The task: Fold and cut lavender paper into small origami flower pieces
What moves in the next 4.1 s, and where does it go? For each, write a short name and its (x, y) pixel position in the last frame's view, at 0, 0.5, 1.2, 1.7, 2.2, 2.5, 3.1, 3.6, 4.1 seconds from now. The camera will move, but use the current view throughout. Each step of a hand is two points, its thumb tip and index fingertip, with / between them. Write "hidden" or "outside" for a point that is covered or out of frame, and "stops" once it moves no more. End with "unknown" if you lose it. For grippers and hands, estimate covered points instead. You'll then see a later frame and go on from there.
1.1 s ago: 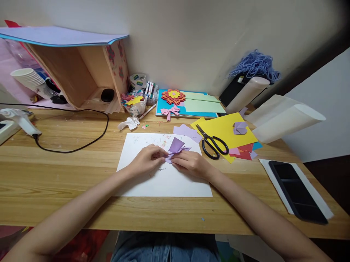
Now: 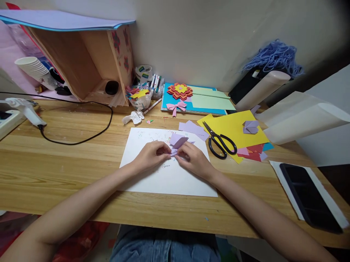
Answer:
left hand: (171, 155)/(171, 153) (169, 151)/(170, 145) (167, 154)/(168, 153) (166, 155)/(168, 156) (164, 157)/(165, 158) (164, 157)/(165, 159) (162, 156)/(161, 159) (163, 156)/(164, 159) (165, 156)/(166, 157)
right hand: (178, 156)/(179, 157) (178, 157)/(180, 158) (179, 153)/(176, 153) (179, 154)/(173, 154) stops

